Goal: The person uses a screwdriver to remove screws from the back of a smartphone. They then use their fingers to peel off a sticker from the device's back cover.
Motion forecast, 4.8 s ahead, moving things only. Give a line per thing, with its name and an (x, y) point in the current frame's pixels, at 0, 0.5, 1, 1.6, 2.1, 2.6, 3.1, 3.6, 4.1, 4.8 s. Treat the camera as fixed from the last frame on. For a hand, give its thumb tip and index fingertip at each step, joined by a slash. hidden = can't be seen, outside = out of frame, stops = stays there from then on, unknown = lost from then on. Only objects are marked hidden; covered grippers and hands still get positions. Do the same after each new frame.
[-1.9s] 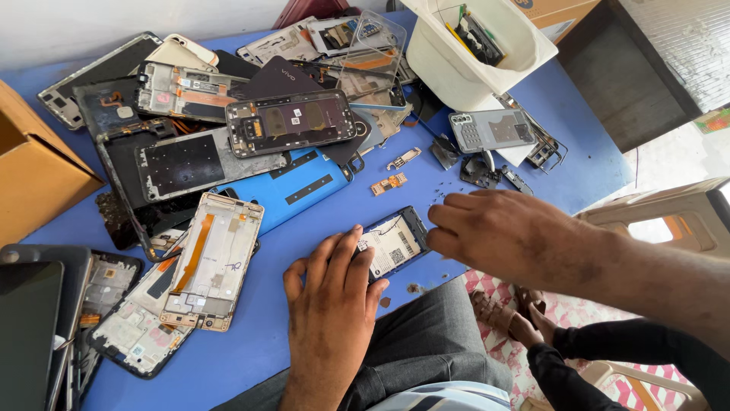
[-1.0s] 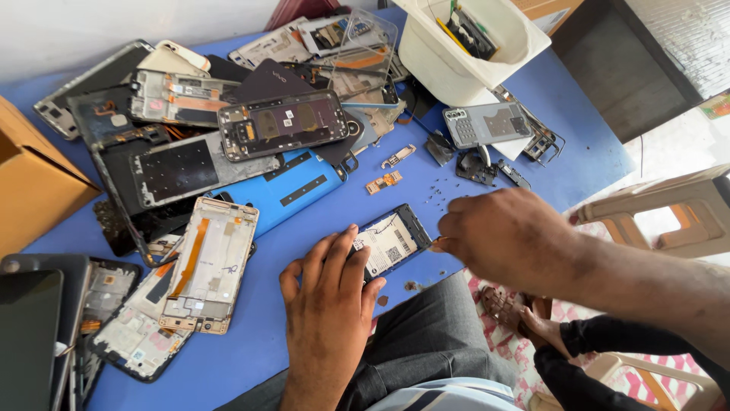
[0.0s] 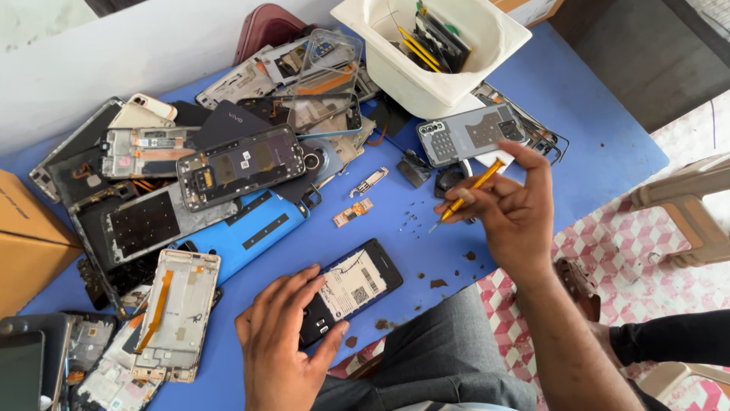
gold precision screwdriver: (470, 192) (460, 192) (463, 192) (482, 190) (479, 191) (483, 192) (445, 212) (416, 212) (412, 217) (415, 218)
left hand: (344, 328)/(317, 279) (344, 326)/(314, 281) (344, 324)/(312, 281) (344, 324)/(310, 280) (344, 323)/(311, 279) (344, 322)/(311, 281) (356, 303)/(333, 272) (381, 271)/(361, 247) (375, 265)/(362, 253) (369, 265)/(361, 261)
right hand: (472, 192)/(497, 153) (464, 191)/(483, 158) (464, 188)/(485, 154) (482, 182)/(509, 153) (477, 183)/(504, 156) (486, 183)/(513, 154) (445, 202)/(468, 168) (418, 200)/(434, 167) (413, 205)/(429, 171) (420, 209)/(435, 174)

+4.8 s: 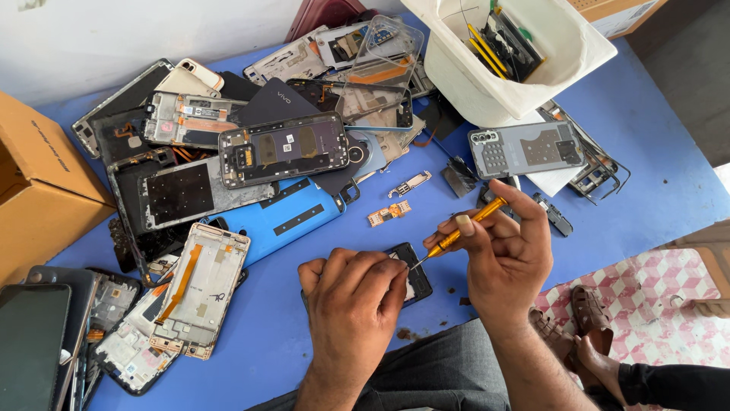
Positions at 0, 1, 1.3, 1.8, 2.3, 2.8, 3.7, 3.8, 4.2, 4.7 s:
gold precision screwdriver: (462, 229) (460, 236) (461, 235) (463, 236) (462, 234) (461, 244) (460, 257) (462, 258) (459, 262) (447, 252)
left hand: (405, 271)/(398, 267) (402, 272)/(397, 269) (407, 272)/(400, 268) (406, 271)/(399, 267) (406, 273)/(399, 269) (403, 271)/(397, 269) (415, 272)/(408, 268) (417, 270)/(409, 267) (420, 266)/(413, 263) (421, 275)/(414, 258)
right hand: (469, 221)/(492, 186) (464, 229)/(494, 197) (465, 230)/(498, 200) (471, 230)/(501, 200) (470, 230)/(501, 201) (444, 252)/(500, 211) (439, 265)/(493, 238) (440, 266)/(494, 240) (437, 265)/(492, 242) (430, 254)/(467, 228)

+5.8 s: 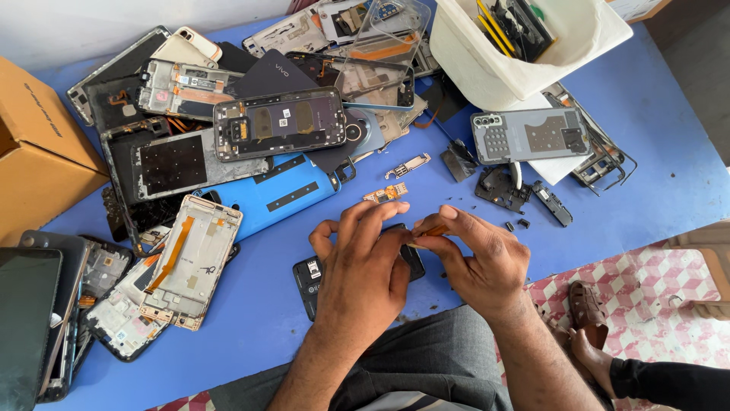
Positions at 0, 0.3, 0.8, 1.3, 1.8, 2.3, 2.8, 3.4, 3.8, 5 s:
gold precision screwdriver: (432, 232) (431, 232) (426, 233) (423, 237) (415, 232) (409, 232) (413, 236) (418, 233) (413, 237) (423, 238)
left hand: (396, 261)/(404, 242) (398, 259)/(404, 242) (391, 255)/(402, 231) (351, 291)/(334, 258) (352, 314)/(325, 254) (347, 313)/(325, 256) (349, 313)/(327, 257) stops
right hand: (419, 235)/(444, 202) (417, 236)/(442, 207) (416, 236)/(439, 208) (420, 238)/(420, 209) (405, 234)/(434, 190) (408, 239)/(407, 202) (415, 237)/(410, 207) (414, 233)/(420, 206) (413, 244)/(408, 215) (420, 248)/(424, 212)

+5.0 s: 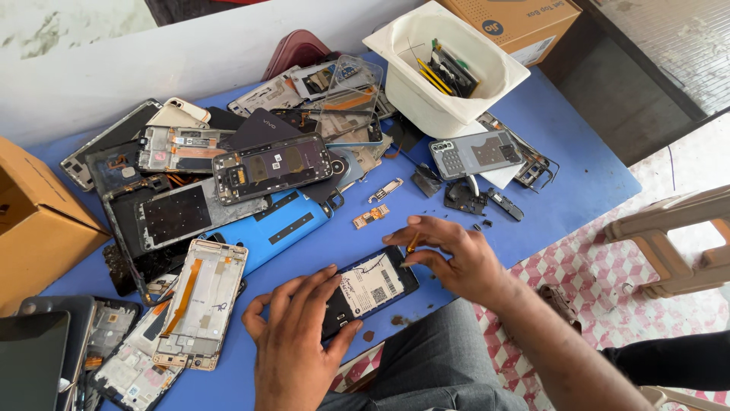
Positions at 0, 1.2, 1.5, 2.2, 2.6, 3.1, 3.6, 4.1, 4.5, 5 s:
gold precision screwdriver: (412, 244) (409, 242) (418, 238) (410, 237) (409, 244) (403, 238) (421, 232) (491, 188) (483, 194) (488, 196)
right hand: (409, 256)/(410, 221) (412, 240)/(407, 220) (420, 237)/(424, 215) (410, 237)/(411, 211) (409, 244)/(413, 219) (404, 237)/(396, 213) (410, 237)/(431, 206) (477, 198)/(507, 159) (472, 202)/(498, 166) (477, 201)/(512, 163)

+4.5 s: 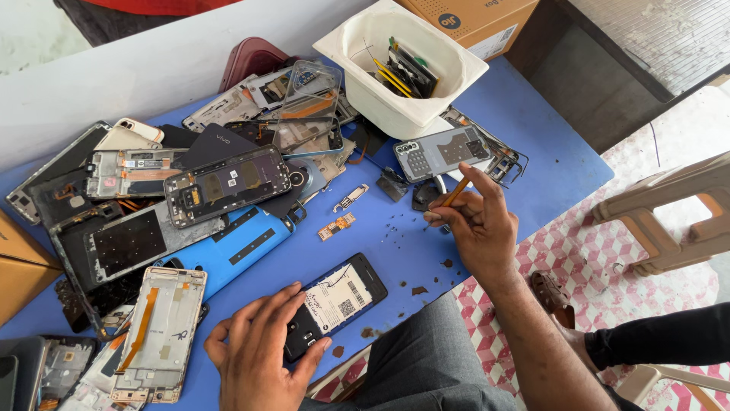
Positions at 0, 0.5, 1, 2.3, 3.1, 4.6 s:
gold precision screwdriver: (453, 195) (456, 197) (446, 186) (443, 196) (448, 201) (442, 223)
left hand: (327, 345)/(297, 288) (336, 346)/(292, 295) (383, 271)/(364, 246) (413, 240)/(407, 225) (409, 234)/(401, 232) (395, 245)/(388, 242)
right hand: (442, 204)/(465, 166) (446, 204)/(477, 162) (435, 193)/(468, 151) (435, 200)/(462, 159) (436, 210)/(475, 169) (417, 234)/(471, 198)

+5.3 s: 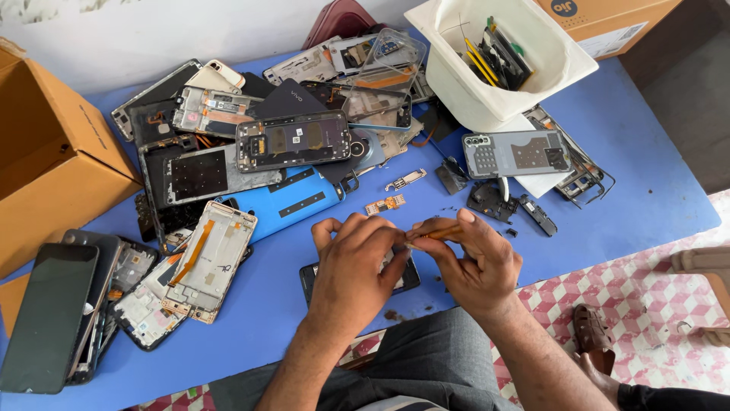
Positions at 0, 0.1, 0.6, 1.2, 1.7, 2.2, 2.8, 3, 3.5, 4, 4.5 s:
gold precision screwdriver: (439, 233) (439, 230) (413, 230) (401, 232) (413, 230) (412, 229) (411, 229) (410, 229) (410, 227) (404, 220) (397, 219)
left hand: (406, 256)/(403, 245) (398, 261)/(403, 241) (378, 269)/(391, 238) (379, 266)/(386, 239) (392, 265)/(396, 240) (388, 265)/(395, 236) (390, 265)/(394, 235) (390, 263)/(394, 234) (379, 282)/(361, 242) (395, 308)/(380, 256) (392, 301)/(388, 261)
right hand: (419, 239)/(465, 209) (419, 234)/(461, 203) (400, 236)/(422, 208) (392, 237)/(410, 208) (404, 231)/(423, 208) (404, 233)/(421, 209) (402, 233)/(419, 208) (401, 233)/(419, 207) (399, 233)/(419, 206) (397, 227)/(413, 194) (387, 229)/(408, 189)

